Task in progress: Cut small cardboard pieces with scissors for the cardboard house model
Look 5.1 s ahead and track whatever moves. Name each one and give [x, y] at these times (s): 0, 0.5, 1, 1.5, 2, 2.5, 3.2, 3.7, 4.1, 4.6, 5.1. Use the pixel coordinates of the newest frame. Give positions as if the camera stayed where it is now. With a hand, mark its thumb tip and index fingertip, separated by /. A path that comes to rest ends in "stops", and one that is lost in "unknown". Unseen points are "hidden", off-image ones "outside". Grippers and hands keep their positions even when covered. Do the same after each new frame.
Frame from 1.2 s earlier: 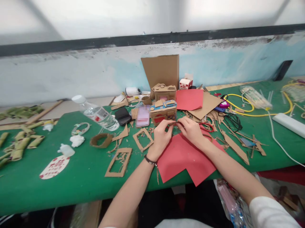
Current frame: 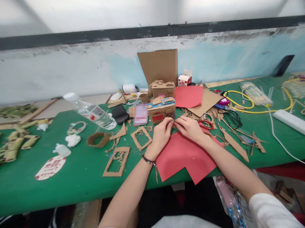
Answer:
small brown cardboard piece: [174, 122] [173, 123] [173, 120] [176, 125] [172, 123] [173, 123] [163, 118] [157, 113] [153, 105] [157, 108] [165, 112]
scissors with red and yellow handles: [203, 124] [203, 124] [203, 124] [203, 124] [203, 124] [194, 125] [193, 126] [198, 122] [176, 116] [175, 119] [174, 125]
left hand: [172, 123]/[174, 122] [173, 122]/[174, 122] [172, 120]/[171, 121] [172, 121]/[176, 126] [169, 122]/[170, 121] [169, 126]/[169, 125] [163, 119]/[159, 119] [158, 113]/[158, 117] [155, 106]/[154, 112] [159, 111]/[159, 111] [166, 115]/[164, 119]
right hand: [175, 124]/[175, 124] [175, 124]/[175, 125] [176, 121]/[176, 119] [175, 122]/[176, 128] [189, 111]/[186, 108] [197, 125]/[199, 124] [201, 129]/[200, 125] [196, 132]/[201, 124] [174, 123]/[176, 123] [174, 129]/[177, 127] [172, 131]/[175, 128]

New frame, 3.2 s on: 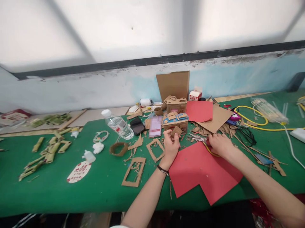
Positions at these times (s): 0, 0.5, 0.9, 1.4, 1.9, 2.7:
small brown cardboard piece: [176, 132] [173, 128] [170, 121] [173, 123] [180, 127] [174, 125]
scissors with red and yellow handles: [204, 141] [210, 138] [189, 132] [189, 135] [187, 139] [188, 140]
left hand: [177, 133]/[173, 133] [174, 129]/[173, 131] [173, 123]/[170, 127] [177, 127]/[174, 127] [182, 131]/[179, 133] [173, 127]/[169, 129]
right hand: [213, 144]/[211, 139] [209, 147]/[213, 140] [189, 138]/[189, 137] [188, 144]/[189, 141] [186, 146]/[188, 142] [186, 146]/[188, 143]

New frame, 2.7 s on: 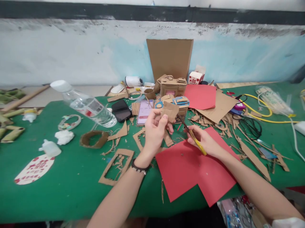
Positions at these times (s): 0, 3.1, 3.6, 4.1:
small brown cardboard piece: [170, 111] [195, 126] stops
scissors with red and yellow handles: [189, 132] [208, 120] [209, 119] [206, 121]
right hand: [185, 139]/[186, 134] [195, 125]/[199, 123] [196, 125]/[200, 122] [194, 126]/[198, 124]

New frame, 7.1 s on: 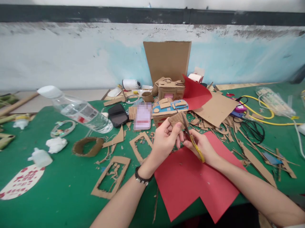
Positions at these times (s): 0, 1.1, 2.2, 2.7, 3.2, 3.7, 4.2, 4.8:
small brown cardboard piece: [177, 120] [187, 128] [193, 125] [192, 127] [191, 129] [189, 129] [189, 128] [192, 131]
scissors with red and yellow handles: [190, 136] [194, 148] stops
left hand: [184, 121]/[181, 125] [193, 129]/[189, 131] [193, 137]/[188, 123] [191, 138]/[193, 135] [193, 140]/[193, 136] [190, 136]/[190, 138] [191, 136]/[184, 120] [192, 137]/[185, 130]
right hand: [180, 142]/[187, 141] [194, 138]/[189, 133] [199, 130]/[197, 128] [198, 136]/[196, 134] [198, 137]/[195, 137] [193, 138]/[194, 136] [193, 134]/[195, 125] [193, 131]/[194, 127]

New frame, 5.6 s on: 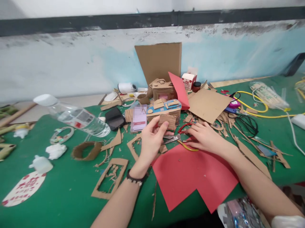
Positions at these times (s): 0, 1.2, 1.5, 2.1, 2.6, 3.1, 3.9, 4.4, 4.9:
small brown cardboard piece: [167, 122] [134, 110] [150, 113] [153, 112] [169, 120] [170, 119] [170, 119] [171, 119] [170, 124]
scissors with red and yellow handles: [179, 138] [186, 127] [193, 122] [184, 139] stops
left hand: [170, 122]/[167, 117] [138, 112]/[133, 116] [152, 115]/[147, 119] [153, 117]/[150, 125] [168, 121]/[165, 129] [170, 122]/[167, 131] [172, 124]/[169, 133] [171, 123]/[168, 133] [173, 125]/[169, 136]
right hand: [187, 140]/[186, 134] [196, 132]/[192, 126] [186, 140]/[183, 130] [177, 151]/[179, 144] [174, 150]/[178, 144] [174, 147]/[178, 143] [174, 145]/[180, 146] [174, 143]/[187, 148] [174, 144]/[182, 148]

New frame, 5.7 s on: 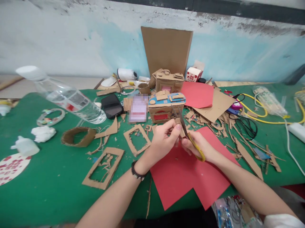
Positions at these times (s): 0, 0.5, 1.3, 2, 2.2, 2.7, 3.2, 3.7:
small brown cardboard piece: [179, 125] [178, 128] [178, 125] [187, 131] [184, 130] [181, 123] [175, 111] [184, 111]
scissors with red and yellow handles: [188, 135] [206, 119] [202, 118] [205, 121] [203, 122] [203, 119] [190, 133] [193, 129]
left hand: [182, 123]/[177, 136] [172, 120]/[171, 129] [178, 127]/[178, 123] [186, 127]/[181, 135] [188, 130]/[182, 131] [186, 126]/[178, 125] [177, 111]/[170, 113] [190, 112]/[185, 113]
right hand: [178, 141]/[181, 144] [198, 119]/[191, 126] [193, 119]/[189, 125] [189, 128]/[191, 132] [188, 128]/[189, 132] [191, 122]/[189, 125] [182, 137]/[181, 134] [185, 131]/[184, 133]

